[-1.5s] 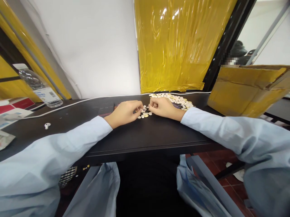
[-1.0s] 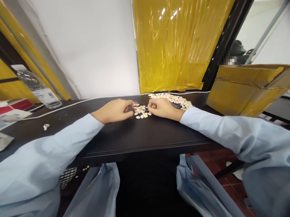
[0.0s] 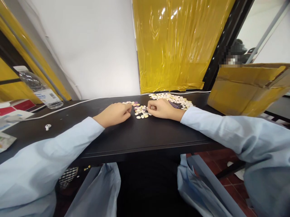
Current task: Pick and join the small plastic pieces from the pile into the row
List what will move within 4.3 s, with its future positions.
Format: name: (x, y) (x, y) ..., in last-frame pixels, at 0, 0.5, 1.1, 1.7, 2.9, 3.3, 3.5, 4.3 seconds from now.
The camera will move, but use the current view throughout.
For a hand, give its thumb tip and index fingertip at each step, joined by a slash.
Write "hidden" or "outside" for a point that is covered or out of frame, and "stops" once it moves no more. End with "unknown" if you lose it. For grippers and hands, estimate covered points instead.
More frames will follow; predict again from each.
small cream button: hidden hidden hidden hidden (120, 111) (121, 111) (123, 111) (136, 110)
left hand: (128, 113)/(128, 114) (142, 107)/(144, 107) (145, 108)/(146, 108) (139, 108)/(143, 107) (120, 118)/(123, 115) (119, 119)/(124, 116) (120, 119)/(122, 118) (137, 112)/(139, 110)

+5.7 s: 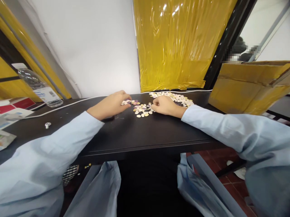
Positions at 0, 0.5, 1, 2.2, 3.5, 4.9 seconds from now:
left hand: (132, 105)/(133, 103) (125, 108)/(130, 106) (123, 108)/(129, 107) (128, 109)/(131, 111) (145, 109)/(146, 108) (143, 108)/(142, 106)
right hand: (153, 106)/(159, 109) (152, 105)/(158, 109) (152, 105)/(157, 109) (152, 104)/(157, 108) (147, 108)/(149, 108) (149, 108)/(147, 108)

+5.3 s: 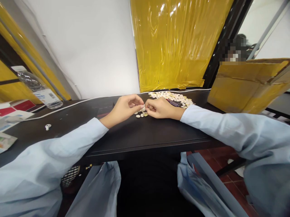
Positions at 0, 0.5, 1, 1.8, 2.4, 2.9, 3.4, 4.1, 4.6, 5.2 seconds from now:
left hand: (145, 107)/(143, 106) (139, 105)/(142, 107) (146, 109)/(143, 111) (145, 108)/(141, 110) (145, 110)/(140, 112) (145, 110)/(140, 112) (140, 108)/(137, 111) (143, 105)/(141, 108) (144, 106)/(142, 108) (147, 104)/(144, 107)
right hand: (148, 109)/(147, 110) (148, 108)/(147, 109) (147, 108)/(147, 108) (156, 104)/(156, 103) (154, 103)/(159, 99) (164, 102)/(160, 101) (159, 97)/(157, 97) (147, 106)/(145, 108) (148, 106)/(146, 109) (143, 107)/(149, 107)

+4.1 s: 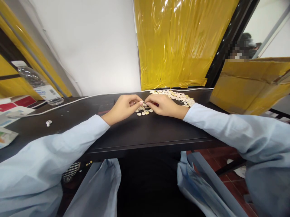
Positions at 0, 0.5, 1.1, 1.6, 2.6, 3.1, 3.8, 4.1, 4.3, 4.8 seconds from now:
left hand: (144, 103)/(142, 106) (145, 104)/(143, 106) (149, 102)/(145, 105) (149, 105)/(146, 107) (141, 106)/(141, 108) (135, 104)/(141, 106) (132, 104)/(141, 102) (139, 101)/(144, 99) (145, 104)/(147, 96) (148, 105)/(146, 103)
right hand: (148, 104)/(146, 106) (149, 104)/(147, 107) (144, 105)/(150, 105) (143, 106)/(150, 107) (152, 103)/(150, 104) (152, 104)/(153, 105) (161, 99)/(161, 100) (157, 98)/(155, 98) (148, 104)/(146, 104) (148, 104)/(148, 105)

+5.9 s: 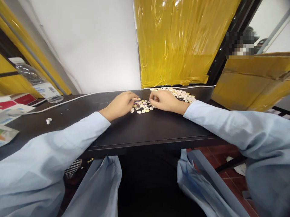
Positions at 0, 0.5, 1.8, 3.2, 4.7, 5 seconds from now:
small pink button: hidden hidden hidden (134, 102) (145, 103) hidden
left hand: (135, 102)/(141, 99) (136, 104)/(141, 99) (131, 101)/(136, 102) (132, 101)/(138, 100) (146, 104)/(146, 104) (143, 104)/(143, 104)
right hand: (153, 101)/(151, 102) (152, 101)/(151, 102) (152, 102)/(151, 102) (151, 102)/(150, 102) (148, 105)/(151, 108) (150, 105)/(151, 106)

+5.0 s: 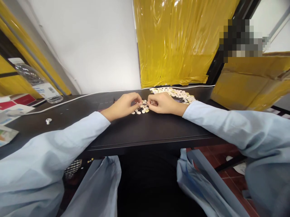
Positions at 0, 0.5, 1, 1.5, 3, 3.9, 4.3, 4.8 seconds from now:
left hand: (142, 104)/(142, 104) (128, 101)/(133, 97) (127, 103)/(130, 103) (125, 103)/(131, 103) (148, 106)/(148, 106) (145, 106)/(146, 101) (142, 103)/(144, 102) (134, 104)/(130, 105)

